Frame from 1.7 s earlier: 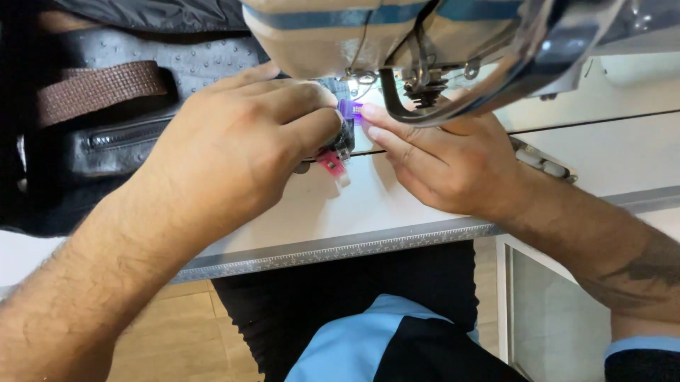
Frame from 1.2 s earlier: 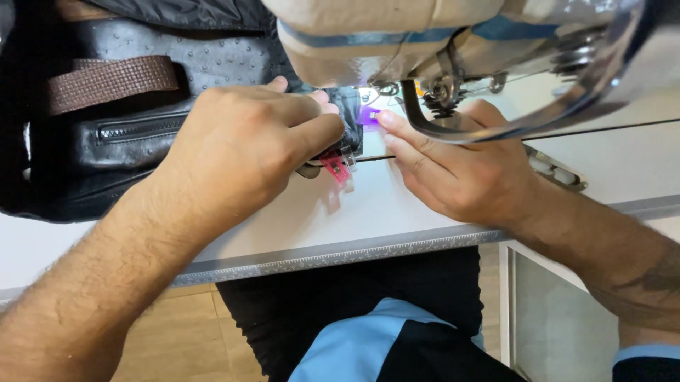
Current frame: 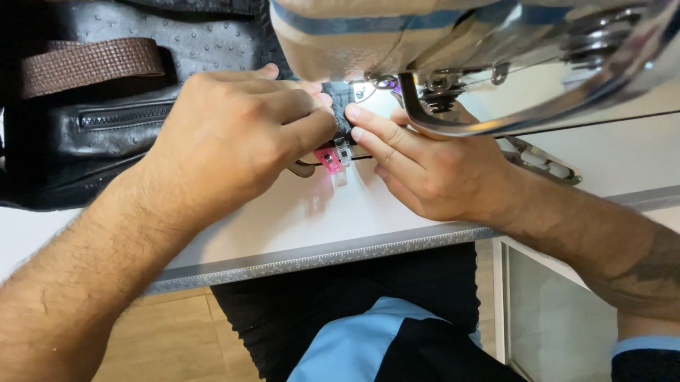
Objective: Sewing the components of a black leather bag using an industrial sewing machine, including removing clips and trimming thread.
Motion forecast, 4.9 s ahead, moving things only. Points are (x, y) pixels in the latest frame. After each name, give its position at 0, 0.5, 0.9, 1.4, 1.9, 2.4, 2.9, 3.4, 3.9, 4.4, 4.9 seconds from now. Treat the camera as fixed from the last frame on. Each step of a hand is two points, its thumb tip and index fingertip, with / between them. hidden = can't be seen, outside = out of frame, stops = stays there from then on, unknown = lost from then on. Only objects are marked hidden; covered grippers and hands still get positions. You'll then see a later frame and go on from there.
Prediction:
black leather bag: (138, 95) (139, 73) (137, 63) (133, 56) (126, 64) (119, 62) (124, 82) (124, 80) (124, 79) (118, 78) (103, 74)
bright pink sewing clip: (328, 159) (324, 138) (321, 126) (323, 109) (327, 119) (330, 118) (331, 114) (329, 108) (330, 102) (327, 99) (332, 101)
clear sewing clip: (344, 154) (341, 133) (338, 121) (339, 103) (340, 104) (343, 102) (341, 97) (341, 91) (342, 88) hidden hidden
left hand: (306, 114)/(299, 132) (310, 100)/(304, 108) (309, 80)/(307, 97) (317, 67)/(304, 86) (310, 94)/(293, 77) (306, 100)/(295, 95) (304, 106)/(303, 98) (309, 104)/(290, 97) (274, 86)/(298, 22) (300, 83)/(280, 91) (310, 92)/(315, 67)
right hand: (373, 162)/(360, 138) (377, 153)/(359, 113) (382, 170)/(377, 141) (383, 161)/(375, 139) (372, 162)/(353, 134) (373, 162)/(353, 132) (374, 158)/(352, 128) (374, 155)/(352, 124) (376, 155)/(349, 119) (376, 155)/(351, 118) (395, 144)/(394, 110)

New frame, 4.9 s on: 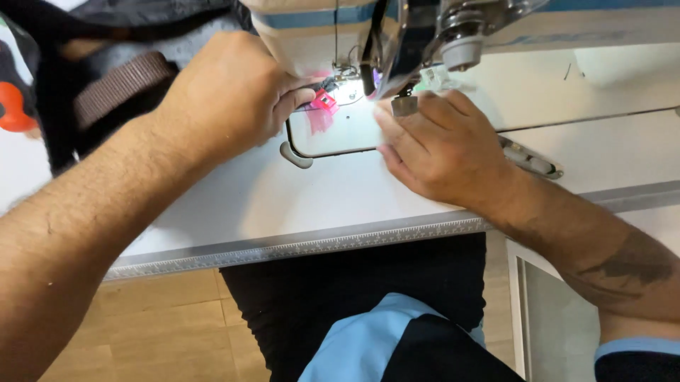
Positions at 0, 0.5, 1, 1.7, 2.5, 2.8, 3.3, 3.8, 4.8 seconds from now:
black leather bag: (143, 80) (194, 169) (198, 182) (236, 186) (231, 190) (234, 190) (265, 200) (261, 192) (285, 203)
bright pink sewing clip: (324, 101) (333, 105) (373, 80) stops
green sewing clip: hidden (298, 145) (303, 148) (323, 155) (320, 149) (322, 150) (337, 147) (336, 144) (350, 145)
pale pink sewing clip: hidden (280, 173) (285, 177) (313, 186) (311, 180) (314, 181) (337, 178) (335, 177) (356, 177)
green sewing clip: hidden (265, 192) (271, 197) (306, 209) (305, 203) (308, 204) (336, 202) (335, 201) (361, 201)
left hand: (308, 95)/(313, 74) (313, 93)/(299, 82) (312, 98)/(292, 75) (327, 96)/(307, 68) (321, 74)/(293, 76) (316, 78)/(292, 76) (320, 83)/(283, 87) (312, 83)/(291, 79) (322, 92)/(317, 73)
right hand: (378, 136)/(375, 106) (355, 152)/(349, 125) (381, 130)/(399, 148) (358, 146)/(344, 111) (355, 144)/(340, 109) (355, 143)/(338, 109) (356, 141)/(338, 104) (361, 152)/(340, 124) (362, 154)/(341, 123)

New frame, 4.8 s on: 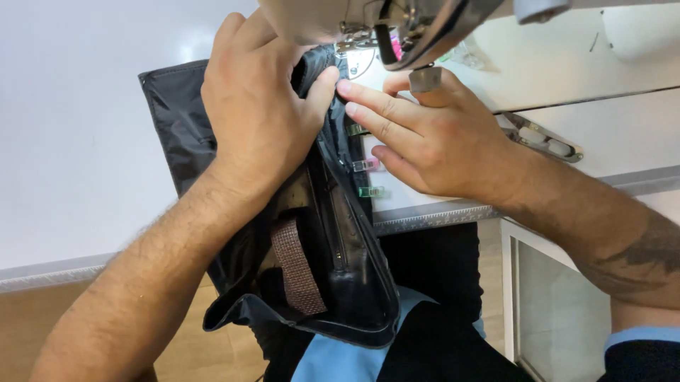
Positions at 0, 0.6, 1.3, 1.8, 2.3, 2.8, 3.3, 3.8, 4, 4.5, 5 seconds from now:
black leather bag: (287, 196) (284, 193) (290, 185) (278, 176) (273, 175) (270, 161) (268, 145) (265, 139) (269, 138) stops
green sewing clip: (358, 129) (353, 123) (359, 110) (374, 98) hidden hidden hidden hidden hidden hidden hidden
pale pink sewing clip: (365, 166) (363, 159) (369, 147) (361, 148) (360, 146) (355, 125) (357, 110) (353, 111) (361, 108) (388, 76) (388, 76)
green sewing clip: (371, 192) (367, 186) (375, 175) (368, 175) (369, 172) (363, 152) (359, 138) (357, 138) (359, 136) (351, 137) (353, 139)
left hand: (326, 67)/(321, 44) (321, 60)/(314, 41) (316, 87)/(281, 51) (322, 136)/(322, 143) (322, 138)/(320, 141) (317, 111)/(314, 119) (311, 91)/(314, 103) (329, 137)/(325, 147) (327, 135)/(332, 139) (334, 126)/(330, 137) (302, 122)/(281, 89)
right hand: (372, 139)/(350, 104) (371, 132)/(349, 97) (392, 122)/(379, 118) (383, 126)/(388, 111) (370, 141)/(361, 122) (375, 132)/(358, 100) (394, 111)/(381, 63) (383, 133)/(370, 125) (379, 132)/(376, 117) (374, 139)/(355, 126) (379, 138)/(358, 127)

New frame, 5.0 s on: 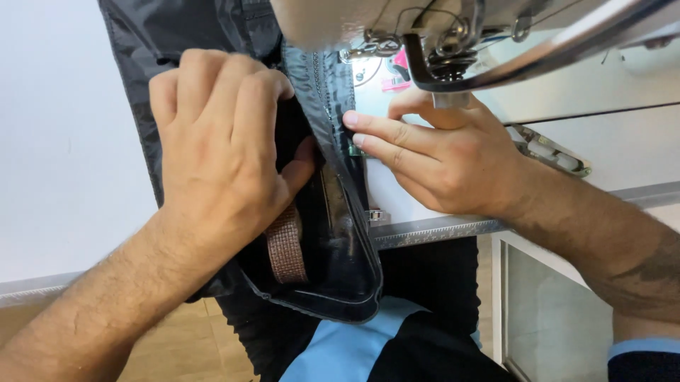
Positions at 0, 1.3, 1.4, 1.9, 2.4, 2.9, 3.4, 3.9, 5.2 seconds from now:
black leather bag: (266, 149) (271, 149) (273, 148) (263, 151) (256, 137) (255, 125) (254, 110) (252, 103) (245, 77)
green sewing clip: (356, 150) (356, 149) (355, 148) (355, 148) (352, 127) (356, 117) (359, 109) (360, 108) hidden
red and clear sewing clip: (377, 215) (377, 213) (377, 213) (374, 214) (368, 197) (375, 180) (369, 177) (362, 175) (359, 131)
blue sewing clip: hidden hidden hidden hidden hidden hidden (378, 218) (378, 217) (375, 175)
blue sewing clip: hidden hidden hidden hidden hidden hidden (381, 242) (382, 241) (380, 201)
left hand: (300, 129)/(278, 94) (286, 70)/(297, 75) (276, 76)/(313, 62) (315, 128)/(294, 152) (312, 110)/(298, 125) (301, 155)/(342, 143) (304, 273)/(336, 183) (301, 268)/(336, 179) (324, 227)/(332, 137)
right hand: (383, 148)/(360, 136) (380, 147)/(358, 132) (380, 148)/(356, 133) (372, 153)/(357, 132) (374, 150)/(354, 110) (373, 147)/(354, 101) (398, 133)/(386, 103) (374, 158)/(362, 153) (393, 131)/(361, 115)

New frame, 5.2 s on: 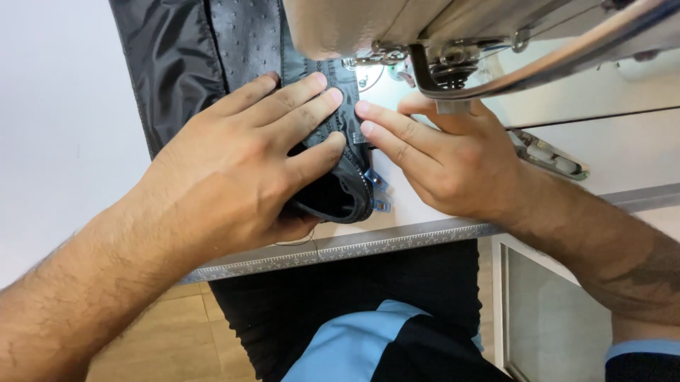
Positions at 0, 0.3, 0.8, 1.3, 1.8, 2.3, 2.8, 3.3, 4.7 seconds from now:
black leather bag: (250, 85) (250, 74) (248, 70) (249, 65) (242, 59) (239, 46) (241, 53) (239, 57) (234, 59)
red and clear sewing clip: (360, 137) (360, 124) (360, 110) (381, 92) (403, 72) stops
blue sewing clip: (375, 179) (373, 167) (367, 153) (365, 141) (363, 128) (361, 116) (363, 113) (363, 109) (360, 81)
blue sewing clip: (380, 205) (378, 193) (373, 180) (371, 179) (370, 163) (366, 143) (369, 138) (369, 135) (364, 107)
left hand: (325, 230)/(334, 142) (307, 218)/(331, 125) (304, 196)/(340, 130) (310, 186)/(336, 125) (312, 174)/(332, 115) (306, 154)/(328, 92) (337, 147)/(325, 114) (329, 128)/(322, 109) (330, 104)/(303, 85)
right hand: (393, 137)/(362, 121) (398, 130)/(363, 111) (396, 139)/(366, 129) (384, 142)/(361, 132) (392, 133)/(361, 115) (400, 141)/(376, 136) (402, 138)/(393, 122) (434, 137)/(430, 102) (394, 128)/(381, 113)

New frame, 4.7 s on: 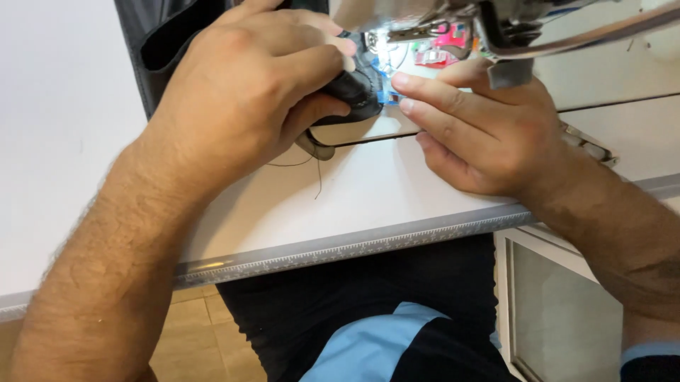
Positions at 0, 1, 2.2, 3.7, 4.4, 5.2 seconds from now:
black leather bag: (250, 48) (249, 46) (255, 50) (248, 66) (245, 56) (251, 48)
blue sewing clip: (382, 70) (427, 53) (408, 57) stops
blue sewing clip: (390, 98) (433, 66) (427, 61) stops
left hand: (352, 95)/(324, 75) (345, 91)/(325, 75) (362, 101)/(359, 41) (356, 59)/(322, 42) (359, 94)/(362, 51) (385, 82)/(373, 85)
right hand: (421, 120)/(406, 104) (446, 105)/(442, 87) (416, 122)/(397, 123) (392, 85)/(407, 125) (386, 110)/(411, 112) (411, 116)/(387, 113)

